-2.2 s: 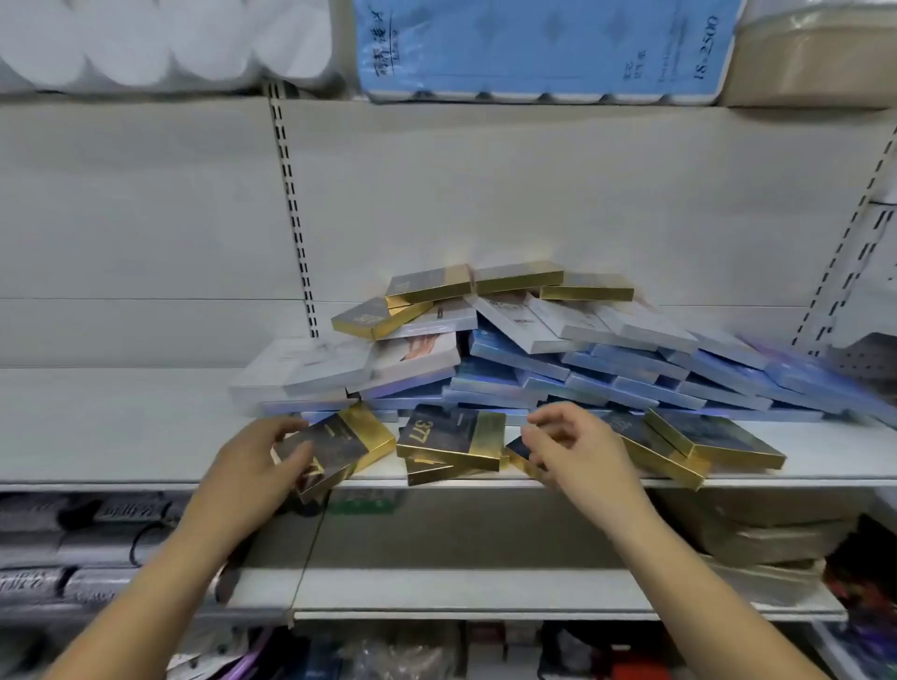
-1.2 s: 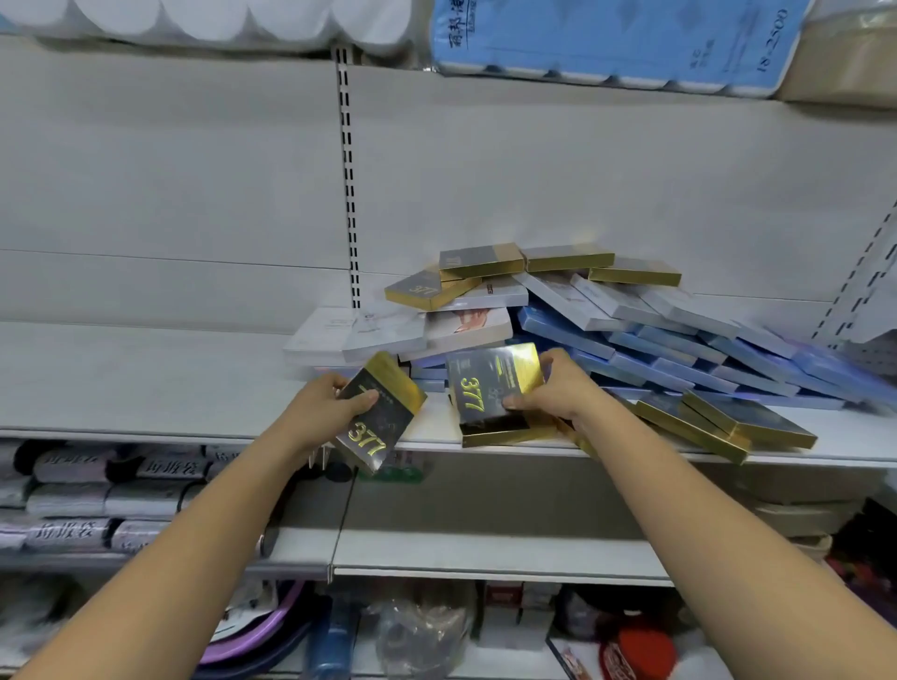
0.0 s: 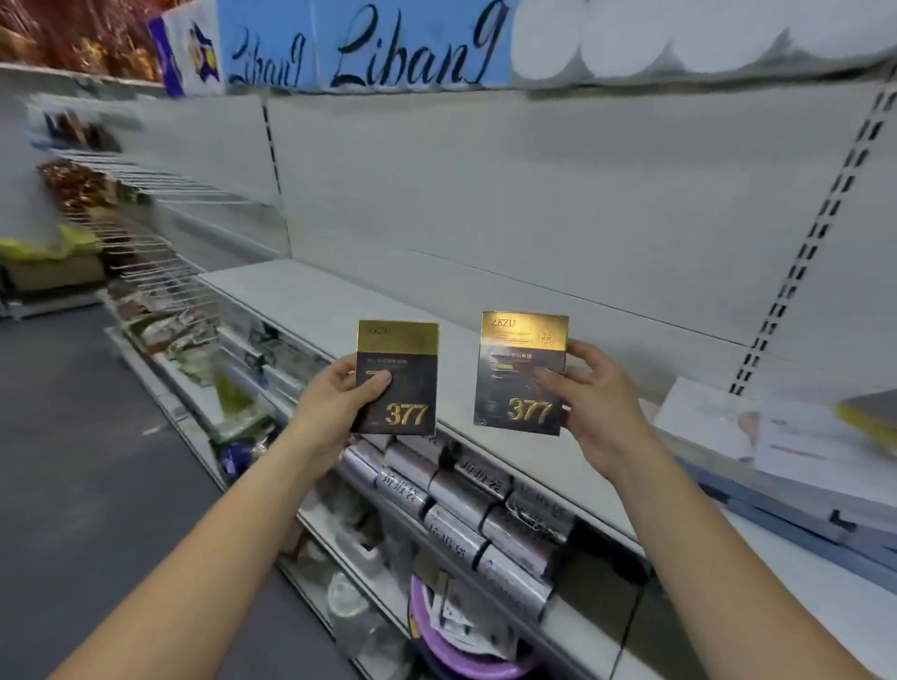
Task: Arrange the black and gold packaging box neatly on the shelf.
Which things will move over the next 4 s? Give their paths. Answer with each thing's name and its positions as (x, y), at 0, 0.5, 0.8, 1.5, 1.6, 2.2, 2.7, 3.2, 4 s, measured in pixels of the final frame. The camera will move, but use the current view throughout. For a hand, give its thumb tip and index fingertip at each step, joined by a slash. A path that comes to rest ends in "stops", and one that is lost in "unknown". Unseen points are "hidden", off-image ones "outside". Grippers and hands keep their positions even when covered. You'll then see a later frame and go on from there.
black and gold 377 box: (397, 377) (228, 314) (205, 295) (217, 254) (220, 253) (234, 253) (246, 247) (268, 249) (282, 240)
black and gold 377 box: (521, 372) (309, 296) (277, 279) (282, 252) (281, 252) (267, 244) (280, 238) (286, 233) (292, 221)
left hand: (386, 381)/(382, 365) (219, 315)/(217, 305) (196, 294)/(196, 286) (210, 254)/(214, 250) (212, 251)/(216, 249) (225, 250)/(235, 250) (239, 244)/(250, 241) (264, 246)/(272, 240) (276, 239)/(282, 230)
right hand: (535, 376)/(548, 345) (322, 303)/(331, 287) (287, 281)/(294, 268) (292, 258)/(297, 249) (291, 257)/(297, 248) (278, 254)/(284, 248) (292, 245)/(298, 239) (295, 244)/(299, 240) (298, 251)/(311, 249)

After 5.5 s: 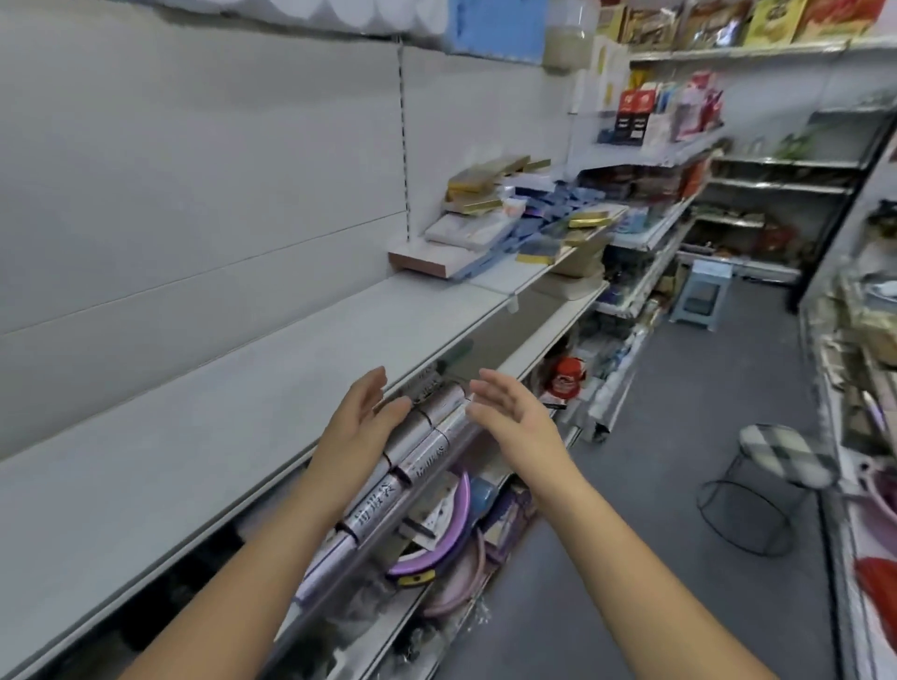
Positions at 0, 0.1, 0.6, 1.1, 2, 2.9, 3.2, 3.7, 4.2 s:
black and gold 377 box: (586, 223) (586, 223) (586, 223) (586, 223) (586, 223) (593, 226) (592, 229) (588, 193) (546, 256)
black and gold 377 box: (590, 215) (590, 215) (590, 215) (590, 215) (590, 215) (591, 215) (600, 214) (605, 182) (548, 235)
left hand: (402, 394)/(386, 361) (434, 372)/(416, 342) (514, 299)/(504, 282) (601, 256)/(584, 243) (593, 216)/(577, 202) (594, 221)/(580, 210) (602, 225)/(581, 222) (581, 187)/(574, 186) (550, 257)/(538, 254)
right hand: (467, 405)/(477, 370) (485, 386)/(492, 355) (534, 299)/(540, 280) (624, 259)/(626, 244) (619, 214)/(617, 204) (607, 207)/(610, 204) (615, 207)/(611, 205) (620, 179)/(617, 173) (571, 220)/(565, 213)

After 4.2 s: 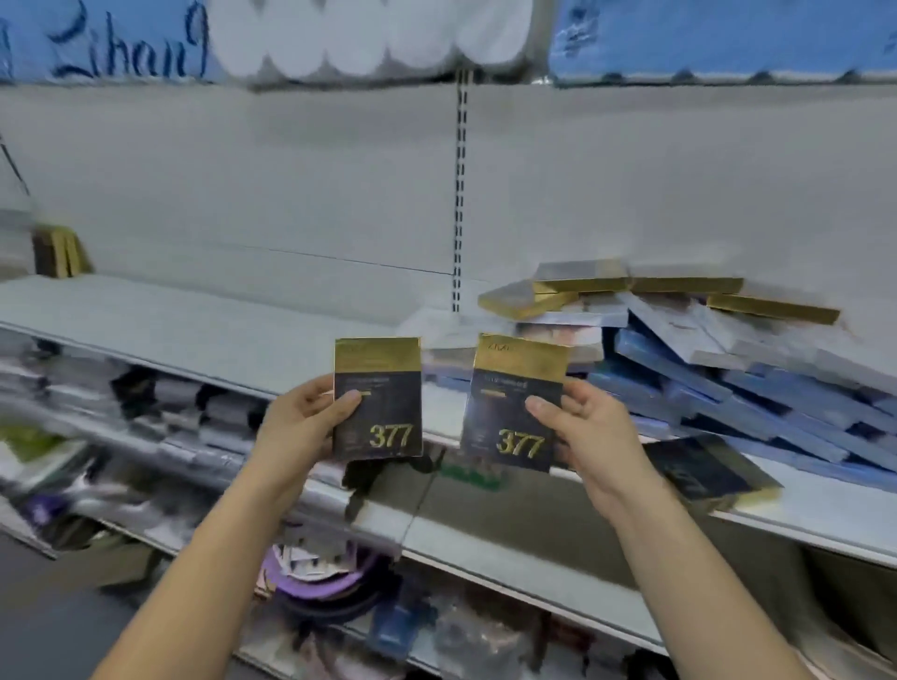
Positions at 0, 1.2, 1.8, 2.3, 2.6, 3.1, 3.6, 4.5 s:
black and gold 377 box: (377, 397) outside outside outside outside outside outside outside
black and gold 377 box: (514, 401) (81, 331) (3, 303) (30, 268) (24, 264) (19, 253) (38, 250) (24, 229)
left hand: (355, 396)/(357, 382) outside outside outside outside outside outside outside
right hand: (527, 401)/(531, 382) (80, 321)/(79, 311) (3, 296)/(2, 286) (31, 263)/(34, 256) (30, 263)/(28, 253) (31, 253)/(32, 245) (42, 251)/(59, 246) outside/(6, 248)

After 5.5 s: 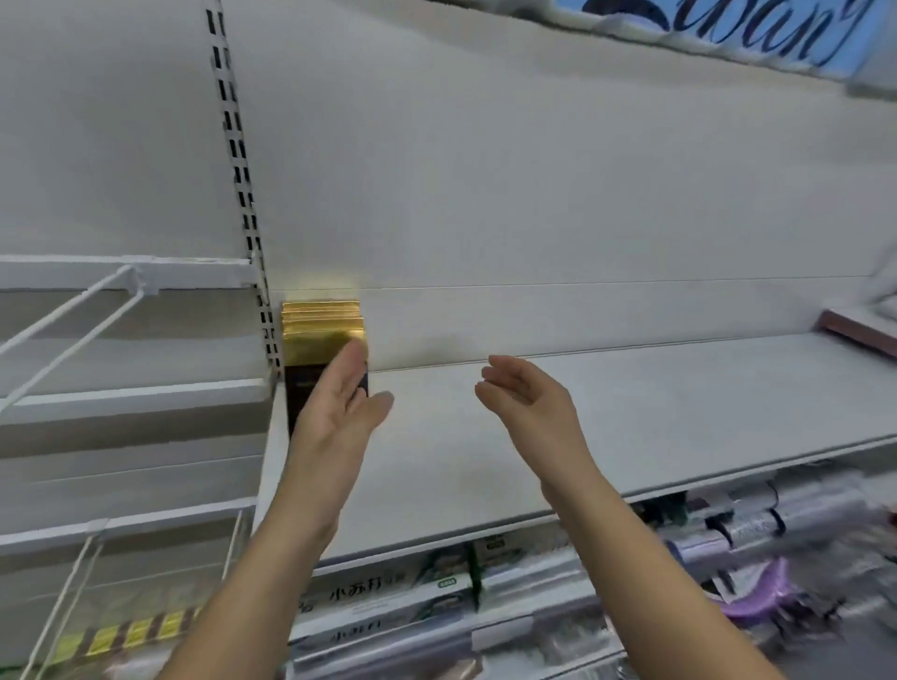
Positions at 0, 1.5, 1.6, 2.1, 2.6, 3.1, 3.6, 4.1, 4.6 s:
left hand: (382, 392)/(361, 340) outside outside outside outside outside outside outside outside
right hand: (479, 387)/(485, 360) outside outside outside outside outside outside outside outside

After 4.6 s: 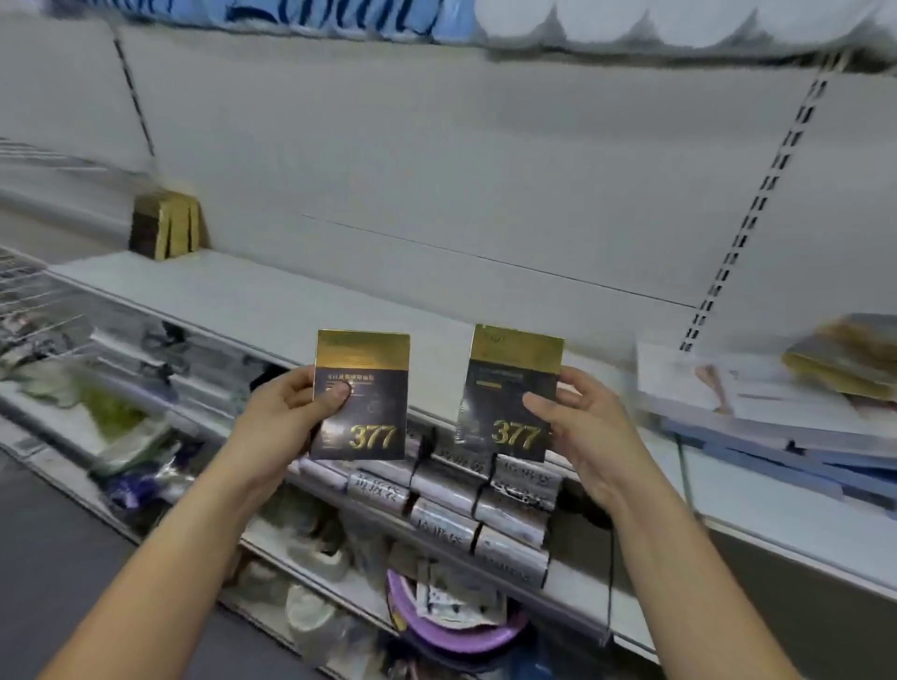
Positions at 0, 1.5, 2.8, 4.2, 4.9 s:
black and gold 377 box: (360, 395) (106, 253) (159, 247) stops
black and gold 377 box: (509, 393) (158, 251) (160, 233) (196, 225) (221, 229)
left hand: (352, 387)/(350, 375) (69, 232)/(92, 230) (130, 234)/(134, 226) (109, 217)/(120, 208) (106, 224)/(117, 213)
right hand: (525, 405)/(532, 374) (160, 254)/(171, 244) (165, 240)/(174, 227) (203, 229)/(211, 220) (228, 231)/(236, 230)

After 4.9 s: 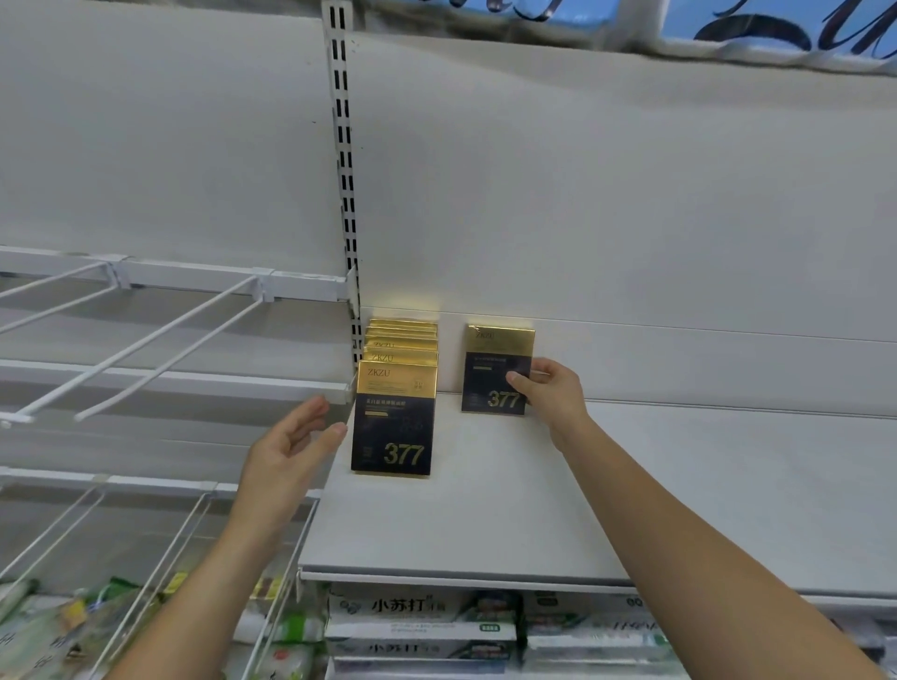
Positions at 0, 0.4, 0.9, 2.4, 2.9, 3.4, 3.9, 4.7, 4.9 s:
left hand: (341, 427)/(327, 392) (378, 379)/(369, 334) outside outside outside outside outside outside outside
right hand: (509, 369)/(519, 364) (530, 375)/(558, 332) outside outside outside outside outside outside outside

